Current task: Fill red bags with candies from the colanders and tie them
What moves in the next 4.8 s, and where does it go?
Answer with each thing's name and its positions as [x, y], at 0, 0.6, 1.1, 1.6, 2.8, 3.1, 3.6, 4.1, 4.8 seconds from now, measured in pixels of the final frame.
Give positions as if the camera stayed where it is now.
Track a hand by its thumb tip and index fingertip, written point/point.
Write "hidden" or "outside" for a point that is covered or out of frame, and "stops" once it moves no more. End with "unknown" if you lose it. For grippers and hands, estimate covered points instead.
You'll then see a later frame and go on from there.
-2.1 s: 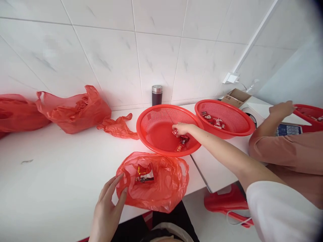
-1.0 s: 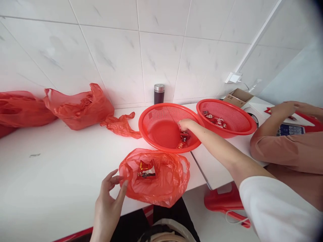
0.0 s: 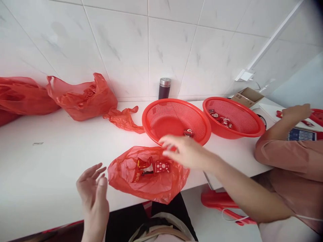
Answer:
red plastic bag: [148, 175] [149, 174] [149, 175] [153, 176] [153, 177] [152, 177] [145, 178] [145, 178] [111, 200]
red polka-dot candy packet: [161, 167] [161, 167] [161, 167] [161, 167] [161, 167] [161, 167] [161, 167] [163, 179] hidden
dark wrapped candy: [186, 135] [184, 133] [184, 127] [150, 190] [150, 190] [150, 190] [150, 190] hidden hidden
small bunch of red wrapped candies: [189, 134] [189, 134] [189, 134] [189, 134] [177, 140] [174, 130] [147, 179] [146, 180] hidden
left hand: [106, 174]/[99, 166] [122, 178]/[119, 175] [121, 181]/[119, 178] [124, 177]/[122, 165] [126, 176]/[120, 159] [125, 176]/[118, 160] [114, 175]/[107, 157] [93, 191]/[90, 199] [131, 170]/[135, 154]
right hand: [165, 152]/[159, 142] [187, 142]/[184, 138] [185, 133]/[183, 131] [169, 136]/[165, 126] [180, 144]/[174, 138] [168, 134]/[169, 134] [165, 167]/[150, 162] [201, 164]/[194, 167] [137, 128]/[105, 140]

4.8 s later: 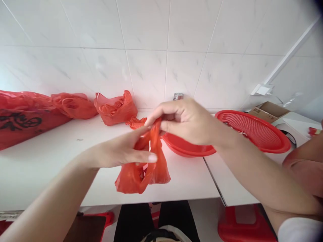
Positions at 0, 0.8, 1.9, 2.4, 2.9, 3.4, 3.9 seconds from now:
red plastic bag: [143, 165] [142, 161] [140, 171] [140, 171] [145, 166] [142, 167] [148, 170]
left hand: [154, 152]/[155, 146] [135, 159]/[147, 162] [127, 162]/[129, 158] [136, 155]/[134, 162] [136, 156]/[136, 156] [139, 148]/[139, 154] [147, 156]/[144, 156]
right hand: [161, 123]/[147, 126] [151, 137]/[143, 133] [152, 164]/[158, 158] [158, 160]/[160, 158] [163, 158]/[161, 157] [155, 156]/[158, 150] [152, 158]/[154, 158]

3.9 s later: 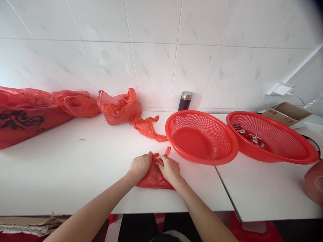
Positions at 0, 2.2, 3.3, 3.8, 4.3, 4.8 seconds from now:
red plastic bag: [154, 175] hidden hidden hidden [46, 164] [46, 164]
red plastic bag: [148, 128] [148, 128] [148, 128] [148, 128] [147, 140] [144, 165]
red plastic colander: [202, 137] [202, 137] [202, 136] [211, 139] [281, 128] [281, 128]
red plastic colander: [272, 137] [272, 137] [260, 127] [256, 110] [195, 132] [215, 136]
handful of red and white wrapped candies: [250, 136] [250, 136] [247, 125] [251, 109] [201, 129] [219, 136]
pair of small dark red wrapped candies: hidden hidden hidden hidden [214, 145] [228, 149]
right hand: [158, 162]/[160, 163] [158, 157]/[156, 153] [253, 138]/[257, 140] [269, 133]/[273, 132] [218, 158]/[219, 157] [215, 162]/[219, 156]

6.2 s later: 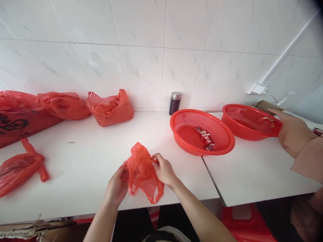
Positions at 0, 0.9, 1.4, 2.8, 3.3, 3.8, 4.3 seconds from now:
red plastic bag: [142, 171] [148, 189] [155, 174] [160, 185] [158, 183] [146, 172] [147, 172]
handful of red and white wrapped candies: [203, 134] [203, 134] [203, 134] [199, 142] [160, 160] [153, 173] [153, 173]
pair of small dark red wrapped candies: [209, 147] [209, 147] [209, 147] [209, 147] [209, 147] [209, 147] [198, 154]
left hand: [127, 165]/[130, 168] [126, 167]/[125, 165] [147, 178]/[145, 173] [136, 177]/[138, 172] [138, 172]/[143, 171] [125, 167]/[123, 166] [120, 175]/[119, 168]
right hand: [154, 164]/[153, 159] [175, 162]/[173, 161] [150, 185]/[150, 178] [194, 143]/[194, 136] [158, 164]/[158, 157] [159, 179]/[156, 163] [199, 158]/[195, 147]

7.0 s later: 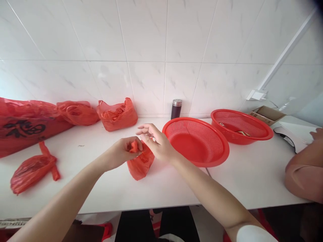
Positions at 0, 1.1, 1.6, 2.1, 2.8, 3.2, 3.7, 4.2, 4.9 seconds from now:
red plastic bag: [33, 171] [33, 171] [33, 171] [33, 171] [33, 171] [33, 171] [33, 171] [33, 171] [49, 166]
red plastic bag: [141, 161] [142, 180] [148, 175] [150, 173] [151, 183] [151, 182] [144, 177] [114, 164] [81, 163]
left hand: [138, 154]/[138, 153] [136, 154]/[138, 160] [145, 155]/[141, 161] [145, 154]/[141, 158] [145, 162]/[147, 164] [142, 157]/[143, 161] [130, 150]/[129, 148] [117, 153]/[111, 159] unknown
right hand: [142, 141]/[137, 135] [148, 166]/[154, 162] [159, 160]/[162, 162] [163, 167]/[160, 162] [157, 167]/[156, 165] [156, 166]/[157, 169] [158, 166]/[159, 164] [160, 165]/[161, 161] [158, 165]/[159, 164]

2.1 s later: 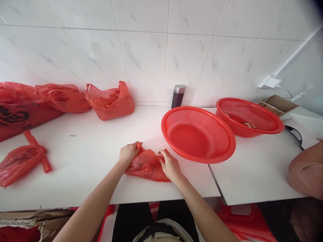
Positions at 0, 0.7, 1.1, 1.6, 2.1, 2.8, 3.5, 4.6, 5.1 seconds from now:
red plastic bag: [21, 163] [21, 163] [21, 163] [21, 163] [21, 163] [37, 158] [52, 153] [4, 165] hidden
red plastic bag: [147, 165] [149, 176] [148, 175] [141, 172] [106, 159] [69, 157] [69, 157] [31, 168] [64, 147]
left hand: [142, 146]/[138, 150] [142, 154]/[144, 156] [139, 149]/[140, 153] [125, 143]/[123, 140] [109, 147]/[103, 153] unknown
right hand: [162, 159]/[158, 154] [154, 159]/[153, 158] [154, 160]/[155, 162] [156, 160]/[157, 158] [159, 159]/[159, 154] [156, 158]/[157, 156] [156, 158]/[156, 157] [155, 163]/[154, 163] [242, 131]/[253, 129]

